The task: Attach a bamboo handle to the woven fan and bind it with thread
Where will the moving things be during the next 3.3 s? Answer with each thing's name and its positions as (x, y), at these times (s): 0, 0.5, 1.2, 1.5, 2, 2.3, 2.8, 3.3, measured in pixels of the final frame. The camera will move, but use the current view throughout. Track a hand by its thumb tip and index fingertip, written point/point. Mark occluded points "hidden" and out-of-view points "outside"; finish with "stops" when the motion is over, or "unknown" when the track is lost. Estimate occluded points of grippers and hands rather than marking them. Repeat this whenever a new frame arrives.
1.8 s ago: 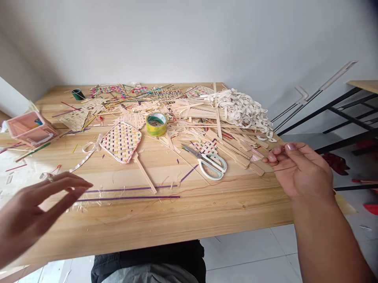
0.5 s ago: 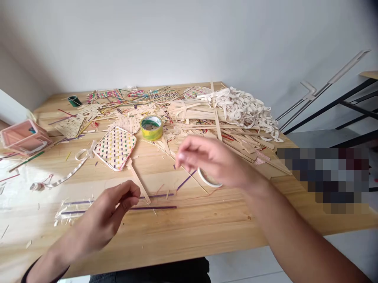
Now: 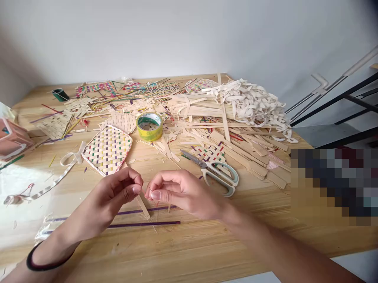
thin red thread: (148, 201) (147, 199) (147, 200) (149, 200) (149, 201) (150, 200) (154, 204) (155, 159)
left hand: (145, 186)/(142, 194) (147, 190)/(146, 196) (140, 189)/(146, 192) (137, 195)/(152, 199) (140, 198)/(147, 204) (141, 195)/(145, 201) (140, 191)/(139, 202) (84, 164)/(86, 177)
right hand: (146, 201)/(152, 199) (147, 205)/(154, 202) (146, 206)/(152, 203) (147, 204)/(154, 202) (149, 202)/(156, 199) (149, 201)/(156, 200) (155, 186)/(159, 188) (211, 121)/(215, 125)

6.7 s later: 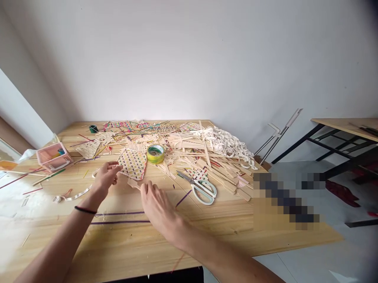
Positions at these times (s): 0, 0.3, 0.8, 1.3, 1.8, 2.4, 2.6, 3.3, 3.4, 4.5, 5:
woven bamboo fan with colored strips: (132, 164) (133, 163) (128, 159) (99, 127) (124, 217) (120, 232) (118, 234) (125, 235) (126, 233) (124, 229) (124, 224)
flat bamboo fan handle: (136, 186) (150, 195) (173, 161) (156, 166) (161, 176) (149, 208) (147, 209) (149, 198) (150, 196) (151, 186) (144, 177)
thin red thread: (180, 261) (191, 236) (189, 233) (187, 231) (193, 225) (186, 218) (181, 215) (174, 216) (173, 215) (168, 211) (163, 204)
left hand: (120, 163)/(119, 164) (127, 154)/(122, 153) (127, 152)/(116, 146) (87, 125)/(80, 116) (128, 198)/(134, 194) (125, 228)/(137, 219) (136, 225)/(133, 226) (141, 213)/(137, 221) (141, 211)/(138, 220) (139, 202)/(134, 213) unknown
right hand: (150, 194)/(142, 190) (162, 193)/(163, 197) (179, 164)/(185, 169) (164, 171)/(167, 172) (168, 173)/(172, 175) (156, 198)/(158, 203) (154, 197)/(156, 202) (155, 187)/(156, 191) (157, 184)/(156, 189) (222, 143)/(235, 152) unknown

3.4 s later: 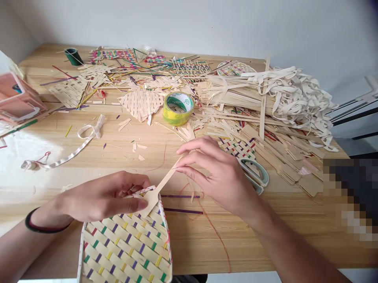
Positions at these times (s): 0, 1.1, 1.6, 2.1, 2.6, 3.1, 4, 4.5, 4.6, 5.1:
woven bamboo fan with colored strips: (126, 244) (124, 239) (123, 234) (122, 229) (137, 230) (139, 231) (141, 234) (141, 233) (141, 233) (146, 234)
flat bamboo fan handle: (165, 180) (166, 163) (156, 149) (144, 133) (160, 143) (165, 149) (166, 151) (164, 147) stops
thin red thread: (214, 229) (182, 186) (179, 182) (174, 176) (166, 167) (164, 181) (164, 183) (165, 179) stops
left hand: (151, 206)/(146, 212) (148, 193)/(139, 201) unknown
right hand: (179, 164)/(177, 172) (344, 93)/(358, 117) unknown

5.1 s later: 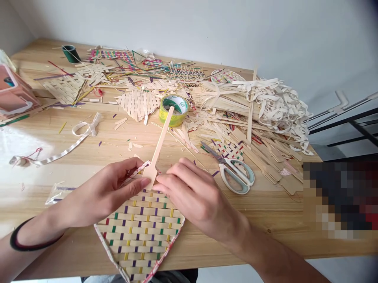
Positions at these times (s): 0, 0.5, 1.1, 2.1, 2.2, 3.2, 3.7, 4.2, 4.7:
woven bamboo fan with colored strips: (139, 228) (138, 230) (135, 230) (133, 233) (132, 232) (134, 235) (135, 236) (136, 226) (138, 227)
left hand: (154, 182)/(146, 187) (155, 182)/(144, 190) (156, 186)/(145, 191) (153, 179)/(142, 187) (153, 178)/(142, 187) (157, 183)/(144, 189) (156, 183)/(148, 189) (153, 175)/(138, 185) (156, 179)/(148, 186)
right hand: (155, 182)/(159, 187) (158, 185)/(161, 192) (159, 184)/(162, 195) (159, 182)/(156, 186) (161, 181)/(156, 185) (153, 181)/(161, 189) (150, 182)/(162, 191) (160, 176)/(161, 186) (155, 179)/(158, 185)

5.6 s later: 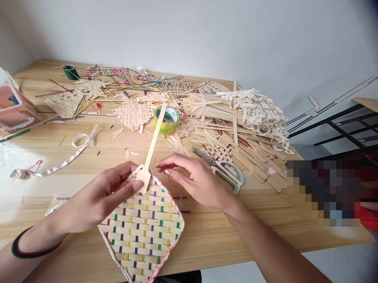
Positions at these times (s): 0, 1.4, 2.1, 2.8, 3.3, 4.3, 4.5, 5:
woven bamboo fan with colored strips: (141, 226) (137, 228) (135, 233) (131, 232) (150, 240) (179, 249) (179, 244) (174, 231)
flat bamboo fan handle: (154, 144) (148, 144) (155, 149) (155, 155) (134, 143) (83, 240) (84, 221) (124, 161)
thin red thread: (157, 162) (168, 176) (167, 177) (165, 180) (164, 177) (158, 247) (157, 242) (160, 205)
left hand: (145, 182)/(146, 188) (144, 179)/(138, 188) (151, 187)/(138, 194) (150, 187)/(141, 196) (139, 193)/(137, 200) (148, 236)/(149, 234) (150, 235)/(150, 214) (140, 198)/(150, 192)
right hand: (165, 169)/(156, 170) (193, 143)/(195, 145) (179, 175)/(183, 176) (211, 145)/(212, 145) (172, 176)/(174, 180) (158, 257)/(158, 236) (160, 255)/(159, 233) (160, 197)/(165, 195)

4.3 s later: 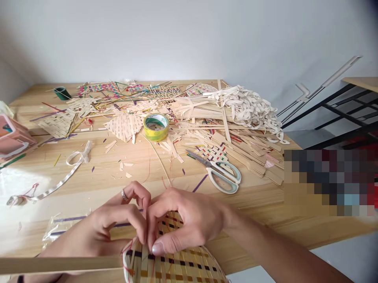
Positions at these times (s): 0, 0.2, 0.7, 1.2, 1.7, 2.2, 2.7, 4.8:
woven bamboo fan with colored strips: (174, 263) (173, 258) (171, 243) (162, 234) (158, 243) (161, 246) (159, 246) hidden
flat bamboo fan handle: (74, 265) (74, 245) (116, 176) (110, 176) (107, 175) (109, 176) (109, 178) hidden
thin red thread: (152, 263) (152, 258) (154, 217) (157, 213) (147, 215) (152, 217) (148, 221) (150, 230)
left hand: (142, 252)/(143, 250) (143, 251)/(144, 228) (133, 212)/(145, 204) (141, 196)/(138, 218) (140, 196)/(128, 222) (139, 198)/(127, 224) (142, 201)/(135, 225) unknown
right hand: (152, 274)/(153, 252) (154, 272)/(155, 247) (153, 209)/(159, 206) (162, 186)/(165, 191) (156, 193)/(155, 202) (162, 189)/(162, 202) (162, 190)/(161, 203) (158, 198)/(150, 214)

